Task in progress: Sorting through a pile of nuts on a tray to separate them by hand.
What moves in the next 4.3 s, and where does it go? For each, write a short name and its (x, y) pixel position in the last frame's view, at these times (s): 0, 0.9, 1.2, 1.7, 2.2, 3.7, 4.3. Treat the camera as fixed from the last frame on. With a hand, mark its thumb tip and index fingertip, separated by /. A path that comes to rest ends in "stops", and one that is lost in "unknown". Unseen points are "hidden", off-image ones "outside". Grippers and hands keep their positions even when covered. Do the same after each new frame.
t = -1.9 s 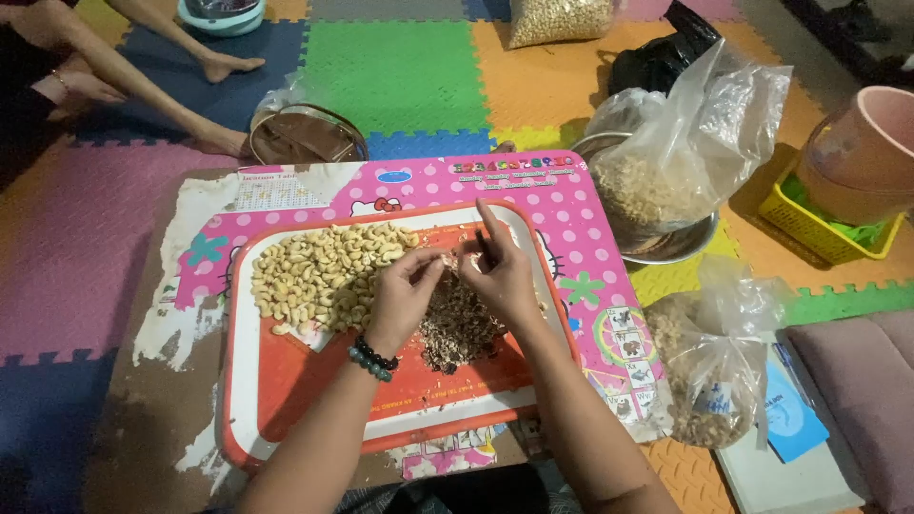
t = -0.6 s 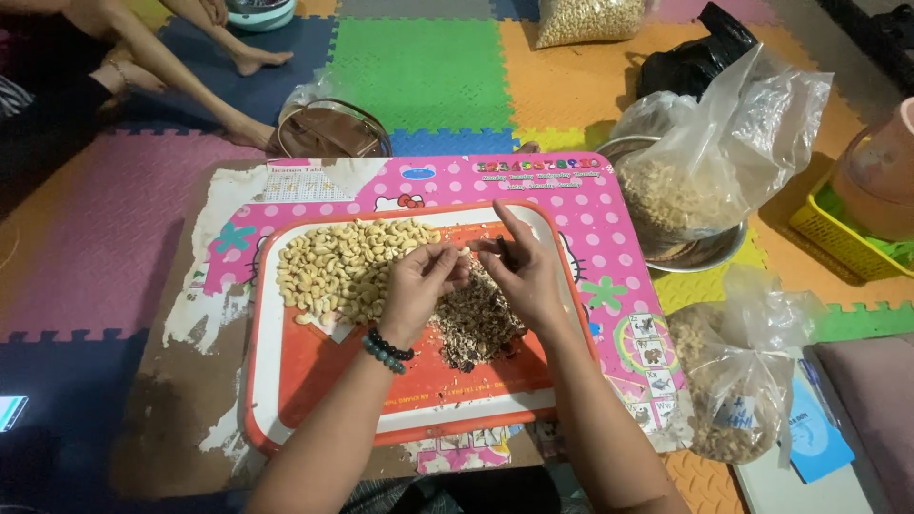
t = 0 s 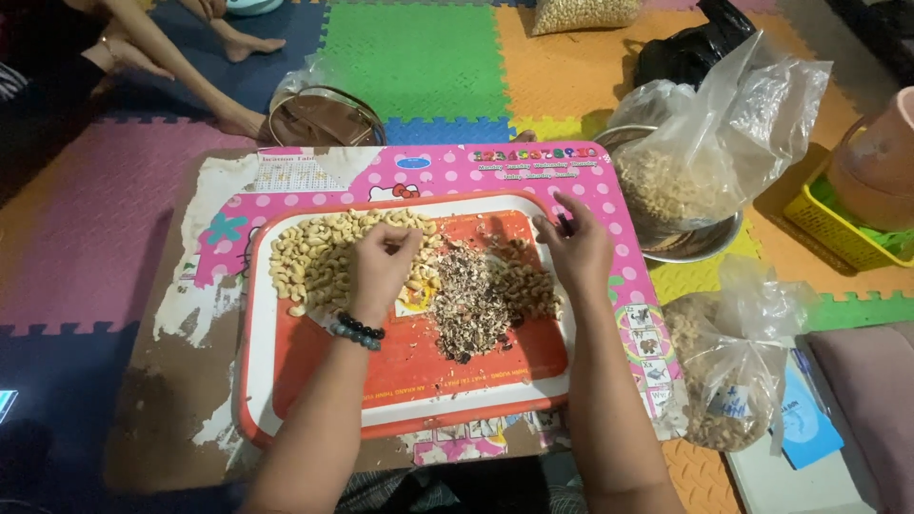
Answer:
small dark peeling knife: (564, 226) (517, 239) (501, 244) (474, 252) (464, 248) stops
cashew nut: hidden (464, 246) (460, 246) (446, 240) stops
left hand: (422, 233)/(412, 240) (454, 254)/(458, 235) (453, 252)/(456, 242) (439, 239)/(440, 236) stops
right hand: (535, 222)/(557, 196) (485, 251)/(497, 212) (470, 246)/(487, 202) (476, 250)/(464, 239) (466, 254)/(456, 238) (473, 252)/(462, 241) (462, 255)/(455, 241)

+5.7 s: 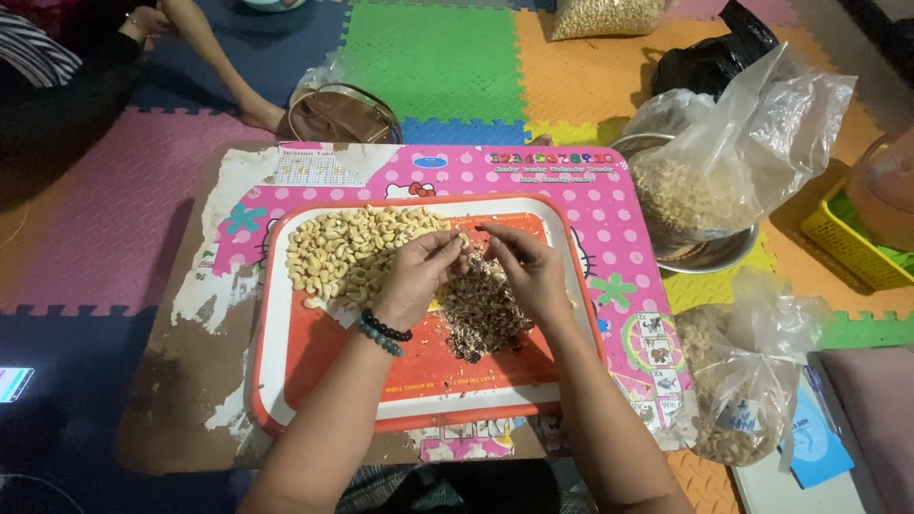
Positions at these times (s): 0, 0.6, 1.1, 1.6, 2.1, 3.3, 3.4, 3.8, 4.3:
small dark peeling knife: (490, 248) (477, 247) (478, 246) (479, 245) (566, 241) (501, 249) (501, 249) (502, 256) (484, 248)
left hand: (460, 240)/(465, 236) (460, 244)/(463, 242) (461, 249)/(464, 246) (454, 234)/(463, 238) (463, 254)/(461, 252) (473, 252)/(476, 241) (464, 246)/(470, 240) (452, 237)/(456, 233) (460, 246)/(459, 228)
right hand: (494, 240)/(484, 225) (479, 258)/(469, 237) (480, 248)/(470, 243) (472, 251)/(468, 232) (553, 249)/(561, 214) (477, 250)/(495, 211) (482, 248)/(494, 211) (483, 250)/(480, 228) (477, 256)/(472, 228)

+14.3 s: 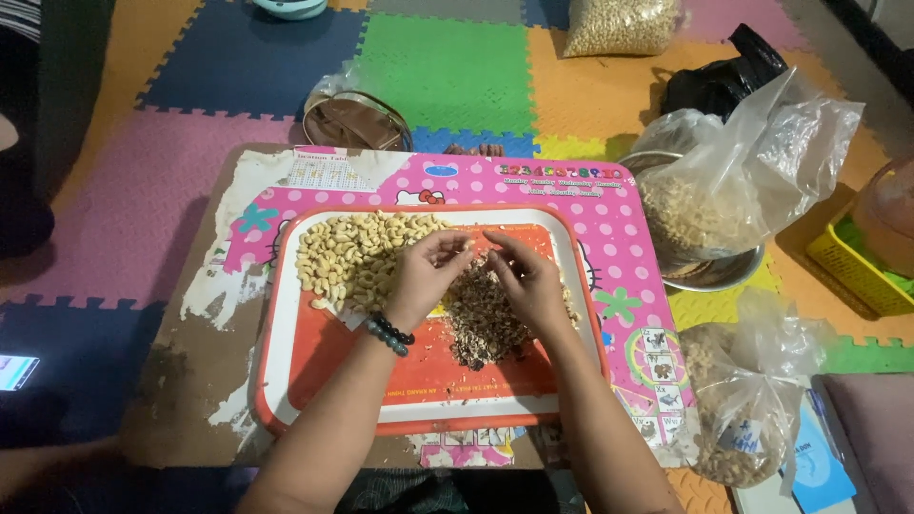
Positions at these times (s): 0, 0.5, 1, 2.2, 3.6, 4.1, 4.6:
small dark peeling knife: (500, 254) (507, 261) (572, 250) (497, 249) (491, 255) stops
left hand: (472, 251)/(466, 236) (477, 255)/(472, 240) (444, 242)/(447, 229) (477, 251)/(479, 234) (472, 249)/(473, 230) (472, 248)/(474, 235) (477, 252)/(474, 242)
right hand: (492, 256)/(487, 235) (491, 260)/(488, 242) (562, 264)/(564, 233) (494, 259)/(487, 230) (483, 260)/(480, 243) (483, 264)/(479, 238) (489, 254)/(482, 246)

